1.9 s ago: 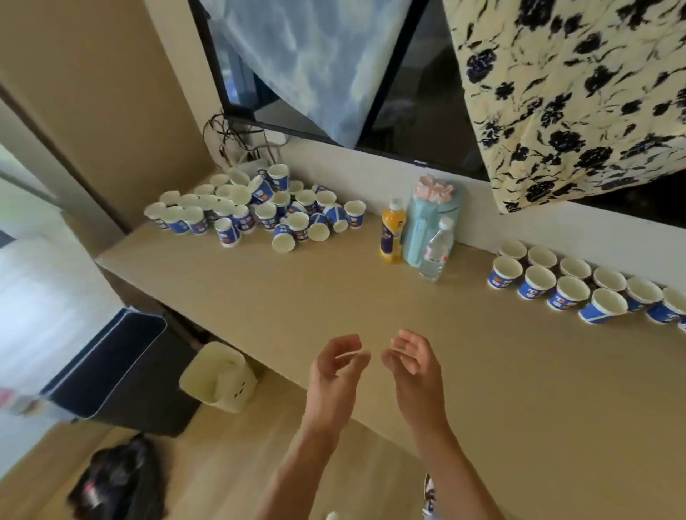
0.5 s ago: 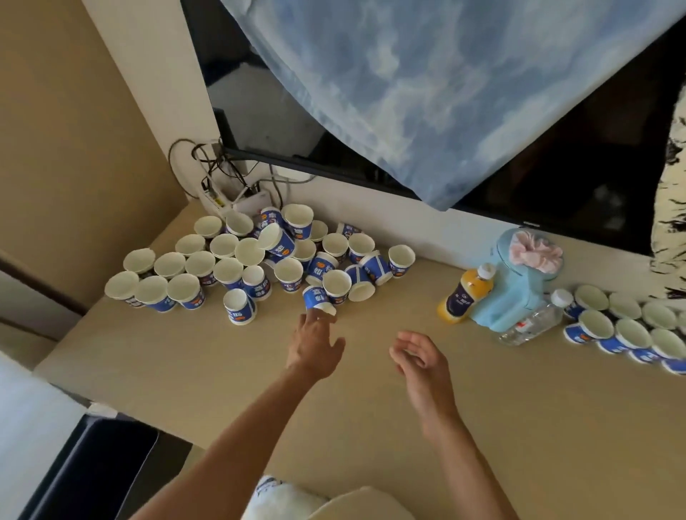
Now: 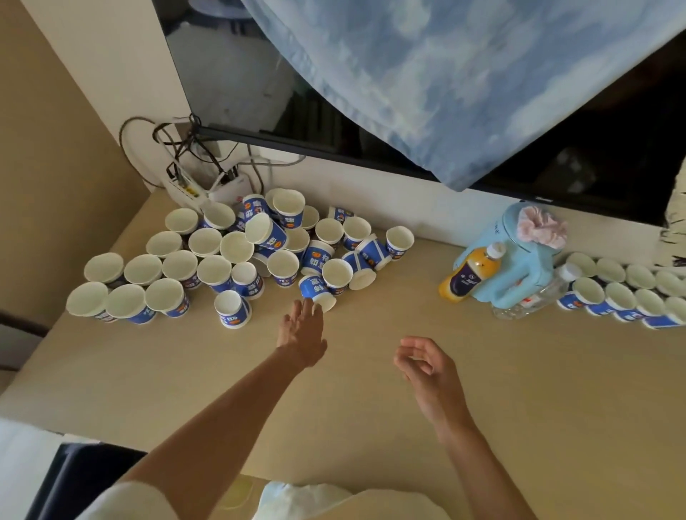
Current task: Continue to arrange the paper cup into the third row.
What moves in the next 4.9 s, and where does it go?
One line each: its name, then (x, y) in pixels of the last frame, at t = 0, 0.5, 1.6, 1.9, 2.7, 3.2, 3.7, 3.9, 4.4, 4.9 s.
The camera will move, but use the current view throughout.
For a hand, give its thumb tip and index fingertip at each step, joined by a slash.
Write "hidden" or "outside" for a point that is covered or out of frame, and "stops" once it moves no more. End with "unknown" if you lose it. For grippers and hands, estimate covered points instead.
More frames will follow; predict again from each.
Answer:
blue and white paper cup: (316, 292) (316, 292) (357, 333) (383, 332) (421, 349) (442, 363) (636, 477) outside outside outside
blue and white paper cup: (337, 276) (337, 276) (337, 276) (337, 276) (340, 278) (365, 308) (552, 433) (679, 507) outside outside
left hand: (327, 337)/(316, 306) (313, 342)/(312, 313) (333, 347)/(340, 317) (357, 341)/(366, 310) (343, 292)/(344, 260) (380, 319)/(357, 292) (563, 452)/(540, 396) outside/(650, 448) outside outside
right hand: (391, 357)/(396, 346) (379, 368)/(381, 355) (361, 378)/(386, 336) (365, 354)/(377, 321) (406, 361)/(418, 339) (430, 381)/(436, 356) (651, 514)/(632, 458) outside outside outside

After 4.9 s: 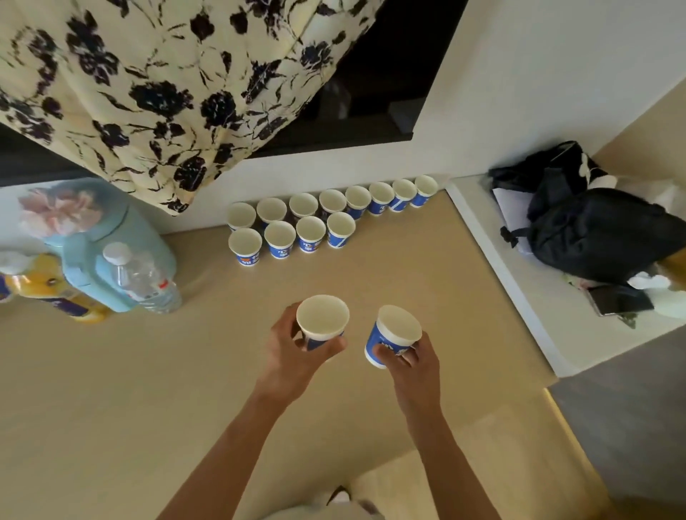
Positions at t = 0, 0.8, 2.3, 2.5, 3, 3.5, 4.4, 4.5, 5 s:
blue and white paper cup: (392, 335) (390, 236) (365, 224) stops
blue and white paper cup: (323, 322) (391, 254) (410, 247) (409, 238) (411, 237) (396, 220) (389, 220) stops
left hand: (344, 344)/(323, 308) (404, 273)/(380, 246) (425, 262)/(396, 238) (426, 249)/(391, 232) (438, 246)/(396, 227) (421, 246)/(385, 236) (404, 261)/(382, 253) (404, 263)/(382, 255) (336, 337)/(318, 324)
right hand: (375, 354)/(392, 329) (382, 252)/(394, 234) (387, 238)/(394, 219) (405, 264)/(391, 237) (411, 258)/(403, 233) (388, 237)/(396, 218) (399, 248)/(409, 231) (398, 252)/(408, 237) (329, 308)/(330, 280)

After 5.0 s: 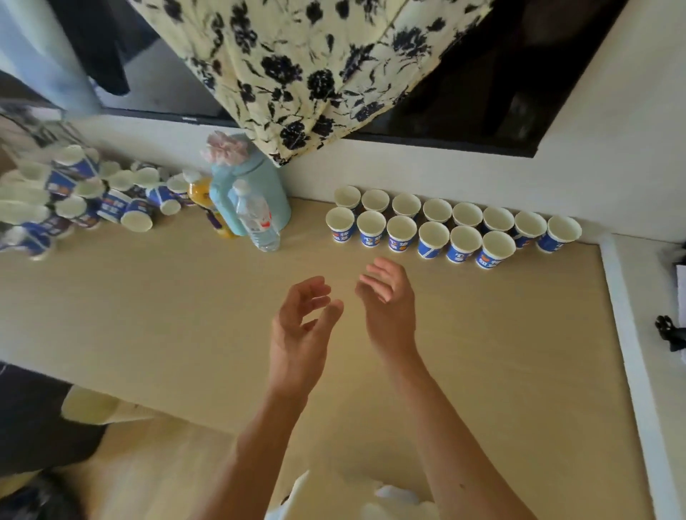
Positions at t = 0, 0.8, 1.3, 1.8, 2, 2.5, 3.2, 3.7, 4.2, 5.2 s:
blue and white paper cup: (29, 241) (29, 241) (29, 241) (29, 241) (29, 241) (29, 242) (24, 232) outside (6, 225) (25, 227)
blue and white paper cup: (48, 179) (48, 179) (48, 179) (48, 179) (48, 179) (48, 179) (48, 179) (48, 179) (51, 176) outside
left hand: (339, 300)/(330, 283) outside outside outside outside (27, 244)/(25, 223) outside outside (41, 180)/(30, 162) outside
right hand: (357, 282)/(372, 260) (67, 336)/(83, 309) (1, 252)/(20, 233) outside outside outside outside/(7, 236) outside outside/(10, 216) outside/(21, 216)

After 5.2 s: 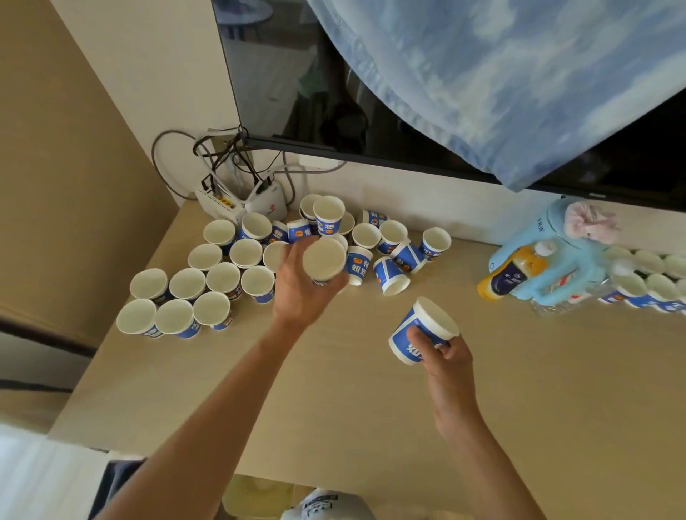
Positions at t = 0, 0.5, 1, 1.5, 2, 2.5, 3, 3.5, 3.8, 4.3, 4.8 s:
blue and white paper cup: (422, 330) (577, 403) outside outside outside outside outside outside outside stops
blue and white paper cup: (324, 262) (489, 370) outside outside outside outside outside outside outside outside outside
left hand: (346, 276)/(319, 243) (539, 411)/(486, 338) outside outside outside outside outside outside outside outside outside
right hand: (403, 331)/(419, 316) (570, 421)/(583, 392) outside outside outside outside outside outside outside outside outside

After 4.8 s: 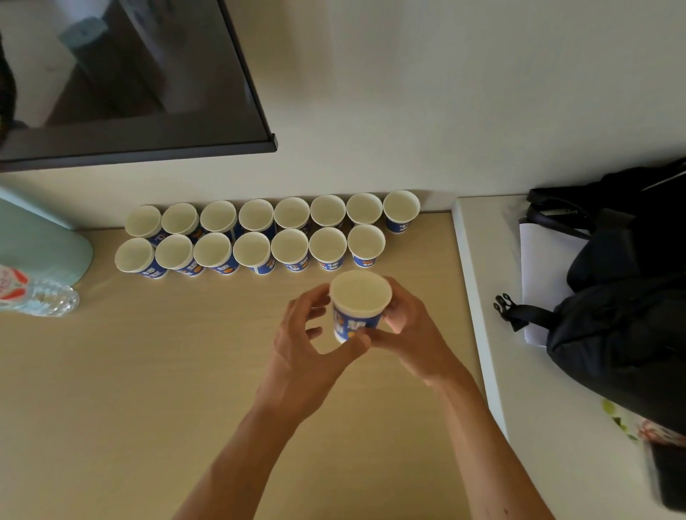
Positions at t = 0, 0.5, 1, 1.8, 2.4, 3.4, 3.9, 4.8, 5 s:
blue and white paper cup: (359, 303) (410, 252) (404, 244) (398, 248) stops
left hand: (366, 342)/(338, 288) (339, 341)/(324, 311) (329, 343)/(316, 314) (192, 388)/(192, 351) outside outside outside outside outside
right hand: (353, 337)/(360, 284) (392, 269)/(418, 245) (386, 261)/(412, 239) (261, 319)/(288, 285) outside outside outside outside outside

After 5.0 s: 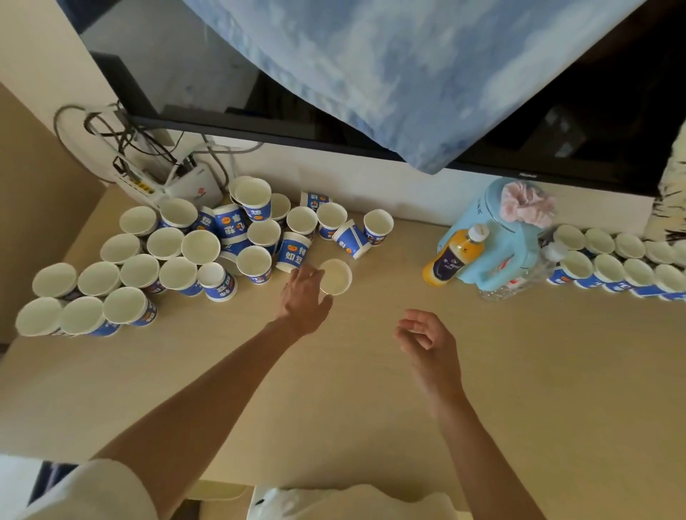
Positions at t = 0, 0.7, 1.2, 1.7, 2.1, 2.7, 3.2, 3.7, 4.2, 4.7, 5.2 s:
blue and white paper cup: (333, 278) (359, 315) (366, 319) (356, 323) (376, 327) (579, 411) outside outside (644, 338) (571, 302) (561, 297)
blue and white paper cup: (200, 248) (200, 248) (201, 247) (191, 238) (256, 263) (495, 408) outside outside outside outside outside
left hand: (330, 295)/(320, 273) (305, 298)/(301, 276) (208, 265)/(192, 250) (215, 258)/(177, 229) (285, 285)/(247, 252) (522, 444)/(491, 389) outside outside outside/(680, 340) outside/(674, 331) outside/(677, 344)
right hand: (396, 331)/(401, 316) (341, 344)/(353, 310) (343, 349)/(357, 314) (334, 352)/(347, 316) (349, 352)/(375, 314) (575, 445)/(588, 397) outside outside (644, 357)/(649, 331) (572, 320)/(581, 294) (568, 317)/(572, 291)

